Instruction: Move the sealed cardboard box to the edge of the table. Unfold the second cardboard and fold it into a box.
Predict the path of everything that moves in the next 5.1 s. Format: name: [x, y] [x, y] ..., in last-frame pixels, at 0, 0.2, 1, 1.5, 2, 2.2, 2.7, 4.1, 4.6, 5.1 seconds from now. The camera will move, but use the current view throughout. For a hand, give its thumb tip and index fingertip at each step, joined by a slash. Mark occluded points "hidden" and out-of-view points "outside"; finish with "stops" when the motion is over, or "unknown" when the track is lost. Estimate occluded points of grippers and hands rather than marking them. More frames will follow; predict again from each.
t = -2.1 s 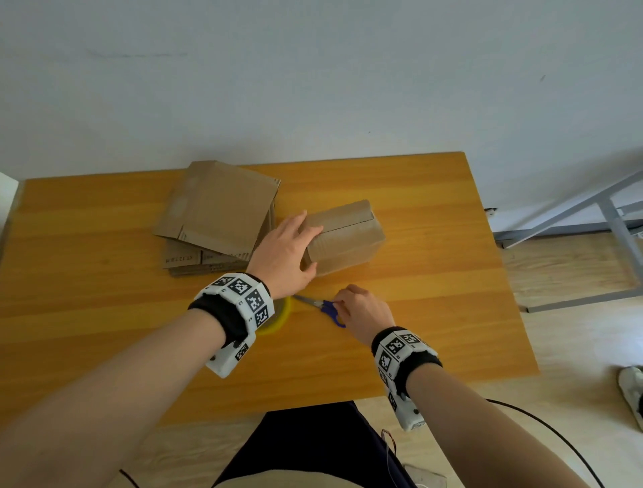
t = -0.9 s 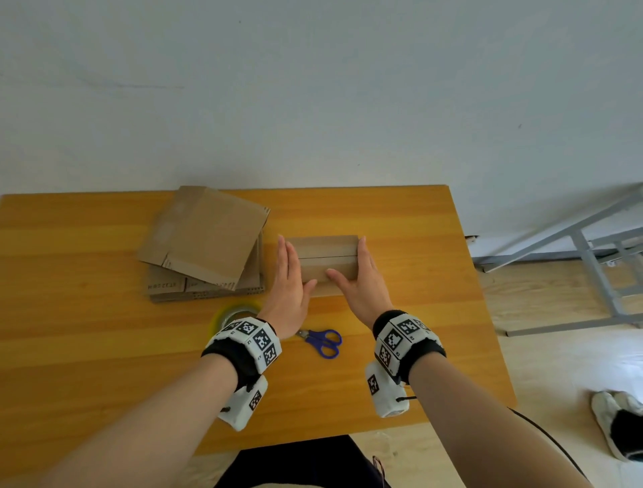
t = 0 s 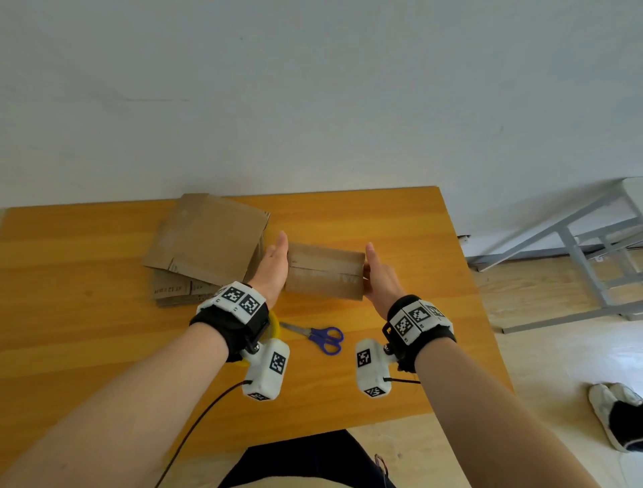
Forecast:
small open-top cardboard box: [325, 272] [327, 268] [340, 254] [402, 206] [413, 193] [417, 193] stops
foldable brown cardboard box: [209, 239] [209, 239] [209, 239] [209, 239] [209, 239] [209, 239] [209, 239] [232, 224] [325, 237] [346, 246]
left hand: [280, 228]/[276, 241] [285, 229]/[291, 249] [299, 228]/[304, 226] [381, 205]/[376, 186] [397, 196]/[389, 176] [395, 193]/[387, 177] [293, 192]/[296, 180] [191, 236]/[173, 217] [281, 247]/[276, 234] [299, 240]/[291, 231]
right hand: [365, 243]/[351, 267] [368, 245]/[362, 254] [389, 243]/[378, 239] [443, 207]/[438, 198] [452, 194]/[447, 183] [454, 187]/[453, 176] [365, 193]/[362, 182] [278, 245]/[284, 233] [368, 255]/[370, 241] [388, 260]/[386, 241]

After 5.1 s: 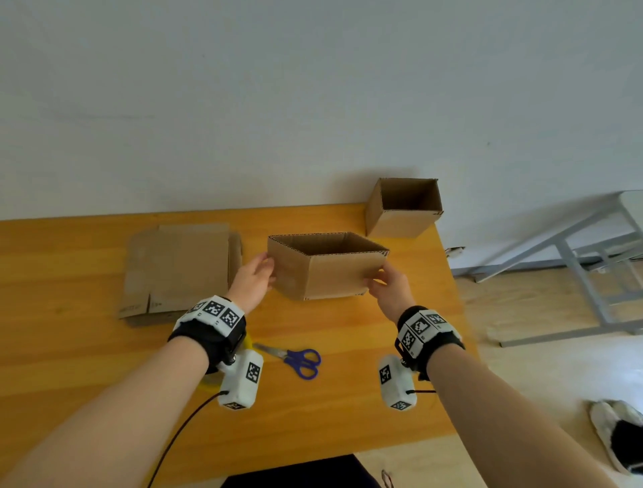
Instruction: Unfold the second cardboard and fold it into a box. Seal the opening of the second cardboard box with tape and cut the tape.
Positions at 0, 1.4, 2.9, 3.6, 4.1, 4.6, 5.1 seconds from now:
foldable brown cardboard box: [323, 266] [319, 273] [318, 282] [318, 285] [317, 289] stops
yellow tape roll: [229, 362] [229, 362] [229, 362] [229, 362] [226, 350] [226, 341] [251, 307]
flattened brown cardboard box: [178, 270] [178, 270] [178, 270] [178, 270] [178, 270] [178, 270] [164, 277]
left hand: [273, 260]/[267, 249] [279, 258]/[280, 259] [299, 277]/[299, 262] [285, 275]/[287, 249] [248, 375]/[243, 346] [236, 382]/[238, 350] [256, 321]/[262, 291]
right hand: [368, 280]/[366, 260] [360, 266]/[353, 271] [349, 276]/[333, 260] [321, 298]/[309, 264] [323, 296]/[311, 264] stops

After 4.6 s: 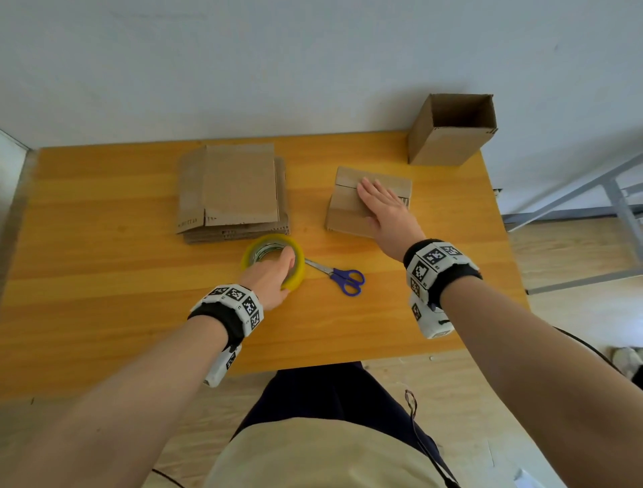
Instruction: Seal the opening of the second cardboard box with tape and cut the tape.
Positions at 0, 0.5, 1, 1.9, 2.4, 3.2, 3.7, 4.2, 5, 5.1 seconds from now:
yellow tape roll: [273, 262] [303, 223] [325, 181] [345, 169] [345, 165] [359, 165] [361, 167] [361, 160] [352, 158] [354, 158]
flattened brown cardboard box: [228, 187] [230, 178] [246, 148] stops
left hand: [289, 290]/[290, 263] [313, 226]/[317, 199] [342, 171]/[349, 158] [366, 173]/[367, 151] [371, 160]/[375, 151] [396, 151]/[389, 146] [401, 150]/[387, 151] [339, 158]/[349, 132] [332, 161]/[324, 132] [336, 163]/[332, 130]
right hand: [374, 215]/[361, 182] [378, 212]/[359, 179] [368, 187]/[360, 166] [372, 157]/[368, 157] [379, 196]/[366, 184] [390, 158]/[378, 150] [393, 158]/[387, 162] [392, 162]/[390, 168] [399, 166]/[394, 158] [397, 160]/[396, 157]

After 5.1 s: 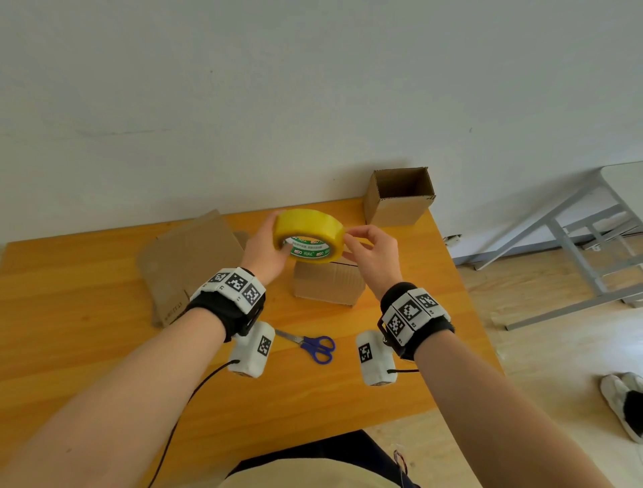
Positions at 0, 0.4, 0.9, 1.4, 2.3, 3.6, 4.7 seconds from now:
yellow tape roll: [308, 235] [316, 232] [313, 233] [321, 235] [333, 240] [332, 237] [328, 241]
left hand: [293, 242]/[286, 212] [300, 235]/[294, 226] [293, 233]/[292, 231] [303, 232]/[298, 229] [315, 241]/[319, 238] [320, 235]/[314, 227] [313, 235]/[304, 239]
right hand: [346, 236]/[345, 233] [354, 235]/[354, 236] [361, 240]/[356, 242] [355, 251]/[359, 251] [374, 257]/[371, 258] [396, 267]/[395, 265] [373, 273]/[371, 278]

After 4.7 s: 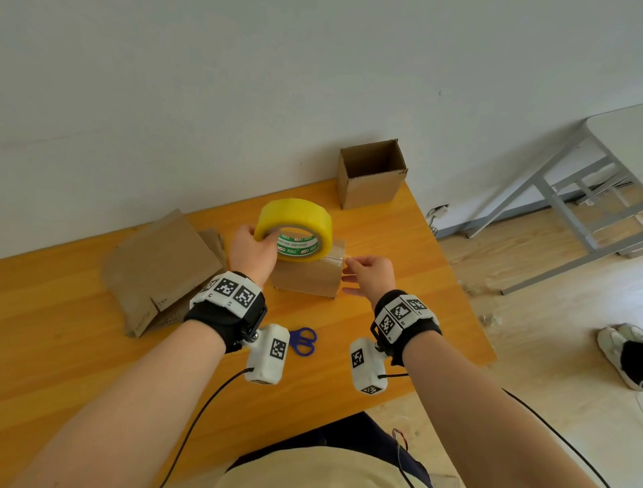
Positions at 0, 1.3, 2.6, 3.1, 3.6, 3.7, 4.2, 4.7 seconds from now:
foldable brown cardboard box: [309, 270] [306, 270] [310, 266] [306, 266] [308, 266] [308, 266] [309, 266] [324, 265]
yellow tape roll: [294, 230] [294, 240] [244, 244] [241, 241] [243, 246] [243, 246] [246, 254] [257, 268]
left hand: [275, 227]/[268, 232] [276, 241]/[276, 240] [220, 246]/[219, 228] [217, 245]/[216, 225] [221, 250]/[220, 231] [221, 251]/[220, 231] [230, 258]/[230, 242] [266, 260]/[263, 255]
right hand: [347, 259]/[346, 263] [313, 282]/[328, 232] [319, 283]/[329, 229] [294, 282]/[292, 229] [296, 281]/[293, 231] [297, 281]/[292, 232] [287, 288]/[290, 236] [289, 294]/[289, 249]

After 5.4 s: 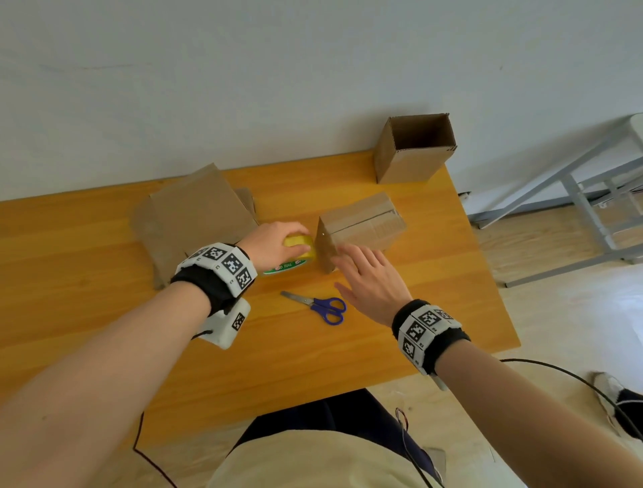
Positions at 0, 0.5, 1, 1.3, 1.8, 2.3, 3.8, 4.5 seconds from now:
blue-handled scissors: [318, 306] [316, 304] [324, 305] [338, 304] [329, 272] [327, 266] [346, 264] [347, 264]
left hand: [310, 245]/[310, 232] [300, 243]/[303, 230] [295, 243]/[301, 233] [297, 243]/[302, 232] [300, 242]/[301, 231] [301, 241]/[301, 232] [307, 241]/[318, 231] [315, 245]/[308, 244]
right hand: [338, 286]/[337, 261] [334, 309]/[334, 299] [338, 313]/[343, 307] [334, 318]/[340, 316] [326, 281]/[329, 298] [324, 274]/[329, 292] [349, 276]/[357, 287] [344, 278]/[353, 287]

